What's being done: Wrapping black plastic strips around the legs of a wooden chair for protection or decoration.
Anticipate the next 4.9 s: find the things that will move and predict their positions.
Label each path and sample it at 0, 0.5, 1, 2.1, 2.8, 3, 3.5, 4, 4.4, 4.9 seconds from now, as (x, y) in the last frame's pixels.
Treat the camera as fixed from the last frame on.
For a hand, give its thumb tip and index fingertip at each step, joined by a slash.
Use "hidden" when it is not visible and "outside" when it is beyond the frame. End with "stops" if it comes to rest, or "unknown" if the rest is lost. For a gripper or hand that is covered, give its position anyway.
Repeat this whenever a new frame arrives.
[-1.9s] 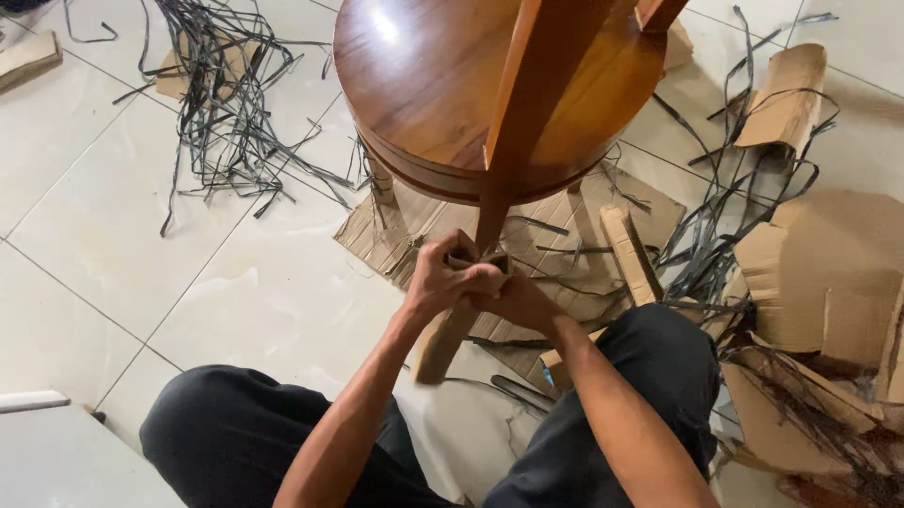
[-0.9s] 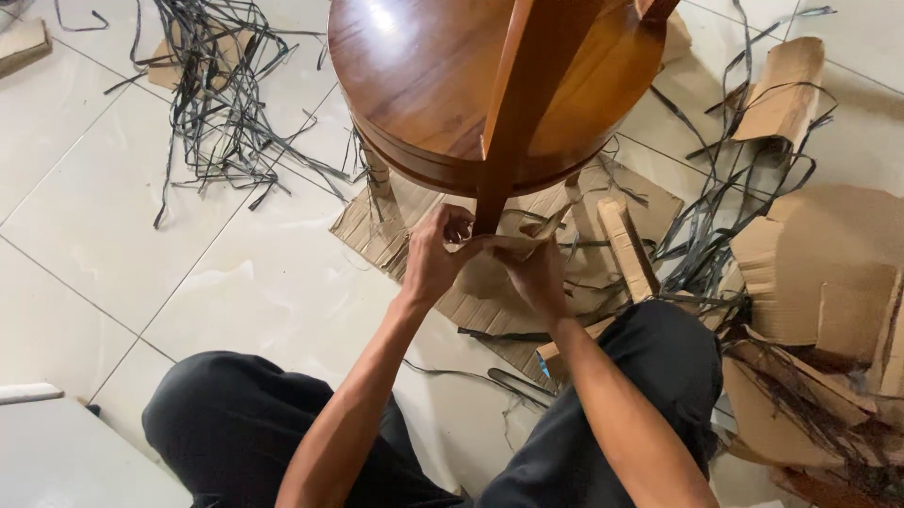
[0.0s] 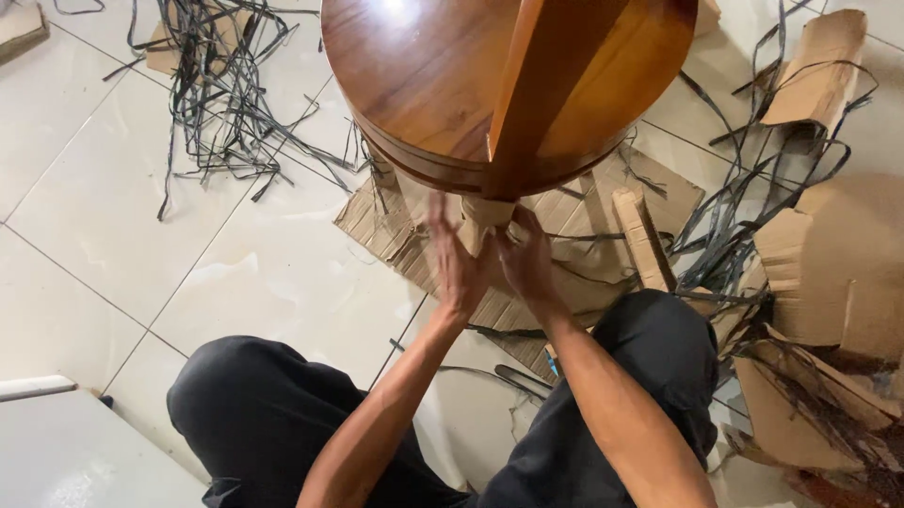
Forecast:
brown cardboard sleeve: (484, 230) (493, 239) (504, 233) (492, 218) (489, 223) stops
left hand: (492, 233)/(442, 188) (508, 278)/(473, 244) (515, 268)/(491, 246) (522, 203)/(471, 171) (526, 207)/(492, 179) (521, 208)/(492, 178) (518, 209)/(497, 191) (516, 215)/(478, 181) (519, 210)/(463, 178) (525, 221)/(490, 185)
right hand: (487, 229)/(500, 211) (488, 230)/(502, 209) (495, 229)/(511, 209) (497, 211)/(497, 198) (497, 216)/(494, 209) (491, 219)/(493, 206) (503, 207)/(495, 210) (496, 221)/(494, 217) (496, 221)/(495, 207) (499, 236)/(494, 211)

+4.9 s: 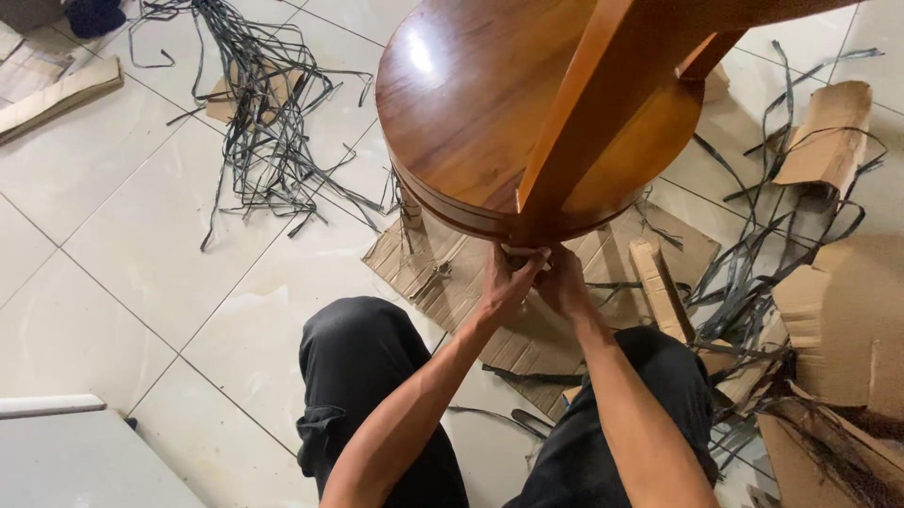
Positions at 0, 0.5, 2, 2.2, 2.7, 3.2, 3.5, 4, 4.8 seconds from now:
brown cardboard sleeve: (521, 264) (517, 263) (511, 285) (510, 282) (504, 285) (499, 291) (490, 293) (498, 295) (501, 290)
left hand: (555, 258)/(520, 223) (544, 260)/(527, 233) (513, 263)/(488, 224) (491, 259)/(484, 231) (486, 242)/(486, 234) (520, 252)/(506, 236) (533, 261)/(513, 233) (530, 255)/(523, 237) (513, 242)/(510, 222)
right hand: (528, 271)/(524, 247) (526, 264)/(530, 242) (522, 266)/(530, 259) (520, 264)/(529, 257) (513, 264)/(519, 257) (536, 258)/(545, 257) (526, 252)/(526, 252) (561, 241)/(568, 217) (524, 255)/(522, 257)

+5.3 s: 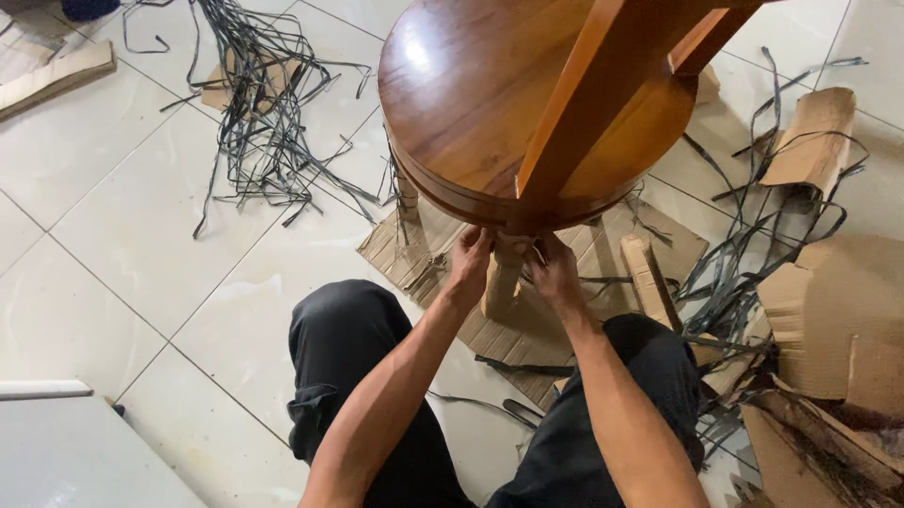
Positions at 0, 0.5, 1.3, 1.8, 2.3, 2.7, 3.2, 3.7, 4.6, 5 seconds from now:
short black plastic strip: (514, 243) (504, 249) (513, 261) (515, 267) (516, 266) (513, 265) (516, 263) (520, 256) (510, 254) (510, 250)
left hand: (491, 217)/(500, 227) (480, 236)/(484, 234) (497, 274)/(504, 267) (504, 283)/(509, 283) (516, 289)/(523, 288) (526, 286)/(532, 286) (509, 272)/(509, 255) (521, 249)/(516, 267) (490, 246)/(493, 249) (483, 241)/(481, 243)
right hand: (514, 246)/(521, 239) (537, 259)/(528, 263) (529, 269)/(526, 270) (525, 264)/(525, 262) (527, 266)/(519, 256) (528, 274)/(511, 257) (517, 278)/(520, 268) (524, 271)/(522, 272) (542, 251)/(540, 254) (549, 233)/(546, 239)

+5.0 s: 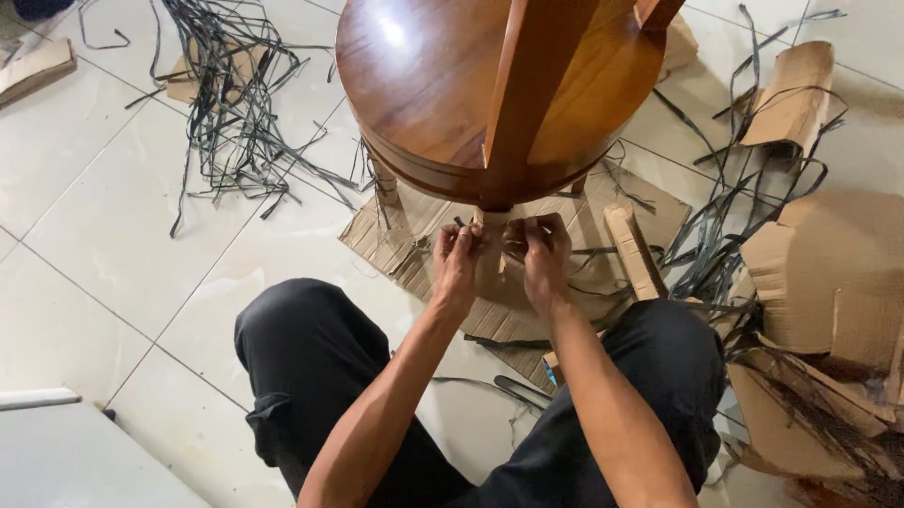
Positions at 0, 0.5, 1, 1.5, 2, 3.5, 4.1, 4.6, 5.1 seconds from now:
short black plastic strip: (492, 236) (498, 226) (510, 224) (496, 229) (491, 230) (498, 235) (499, 230) (507, 228) (501, 221)
left hand: (465, 228)/(463, 231) (490, 242)/(487, 228) (494, 234)/(485, 239) (491, 236)/(489, 233) (490, 234)/(490, 234) (497, 240)/(492, 235) (492, 237)/(485, 233) (481, 237)/(478, 227) (458, 283)/(447, 273)
right hand: (528, 217)/(526, 223) (534, 211)/(534, 218) (539, 219)/(551, 223) (508, 230)/(509, 236) (497, 249)/(492, 256) (508, 230)/(500, 242) (520, 225)/(517, 237) (544, 220)/(533, 230) (509, 284)/(507, 286)

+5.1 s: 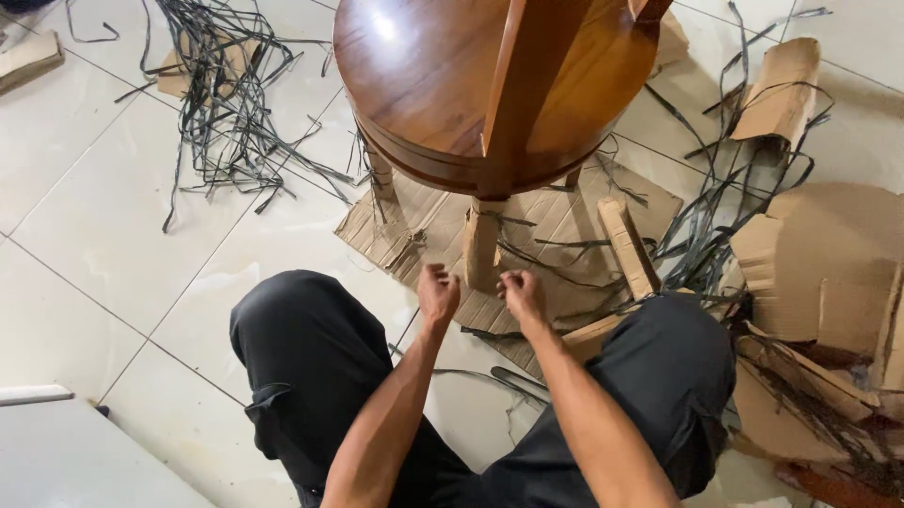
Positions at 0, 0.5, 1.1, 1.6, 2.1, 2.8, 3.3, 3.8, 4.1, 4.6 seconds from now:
brown cardboard sleeve: (482, 246) (481, 222) (480, 220) (488, 217) (491, 221) (495, 226) (494, 225) (504, 229) (503, 229) (488, 228)
long black plastic strip: hidden hidden hidden hidden hidden hidden hidden (686, 302) (643, 273) (548, 269)
left hand: (453, 276)/(442, 267) (501, 233)/(466, 209) (498, 216)/(465, 200) (500, 218)/(473, 196) (498, 219)/(475, 205) (494, 229)/(475, 216) (495, 229)/(470, 214) (490, 237)/(472, 222) (493, 230)/(470, 217) (499, 229)/(486, 230)
right hand: (504, 277)/(502, 279) (509, 310)/(509, 314) (514, 319)/(515, 323) (518, 315)/(520, 321) (593, 288)/(607, 272) (580, 282)/(591, 267) (590, 286)/(584, 280) (667, 305)/(675, 303) (626, 279)/(641, 263) (536, 290)/(533, 277)

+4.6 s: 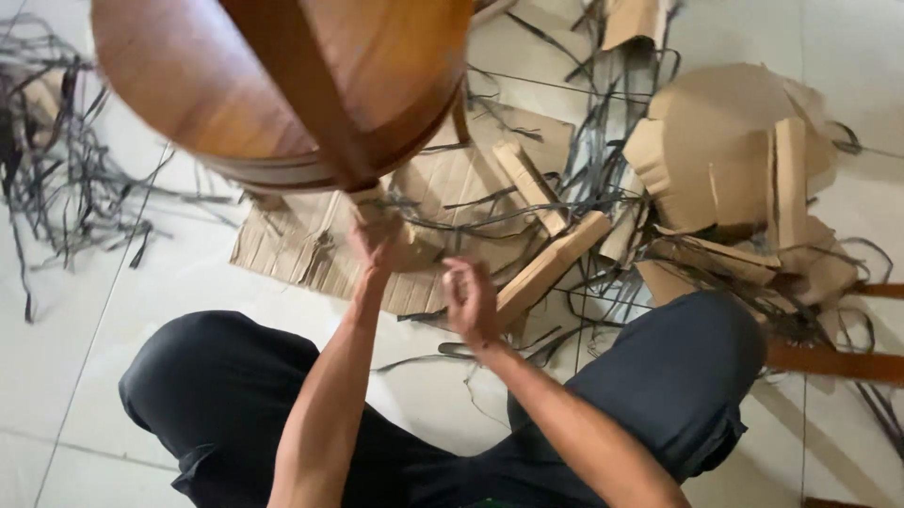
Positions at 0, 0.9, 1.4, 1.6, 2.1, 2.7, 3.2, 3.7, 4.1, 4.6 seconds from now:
brown cardboard sleeve: (381, 222) (414, 223) (432, 224) (423, 229) (419, 235) (439, 228) (438, 253) (440, 249) (434, 246) (421, 236)
long black plastic strip: (455, 247) (427, 227) (403, 224) (393, 229) (387, 231) (474, 237) (506, 268) (481, 269) (491, 253) (440, 247)
left hand: (404, 214)/(392, 219) (422, 242)/(400, 226) (433, 249)/(426, 229) (435, 256)/(434, 240) (430, 270)/(388, 249) (439, 261)/(413, 250) (435, 284)/(407, 270) (422, 278)/(402, 265) (434, 284)/(409, 265) (426, 276)/(405, 260)
right hand: (449, 272)/(443, 259) (429, 224)/(426, 231) (400, 256)/(421, 234) (376, 249)/(400, 228) (386, 247)/(407, 225) (480, 259)/(484, 249) (477, 273)/(492, 267) (448, 275)/(464, 277) (457, 273)/(468, 270) (401, 249)/(410, 245)

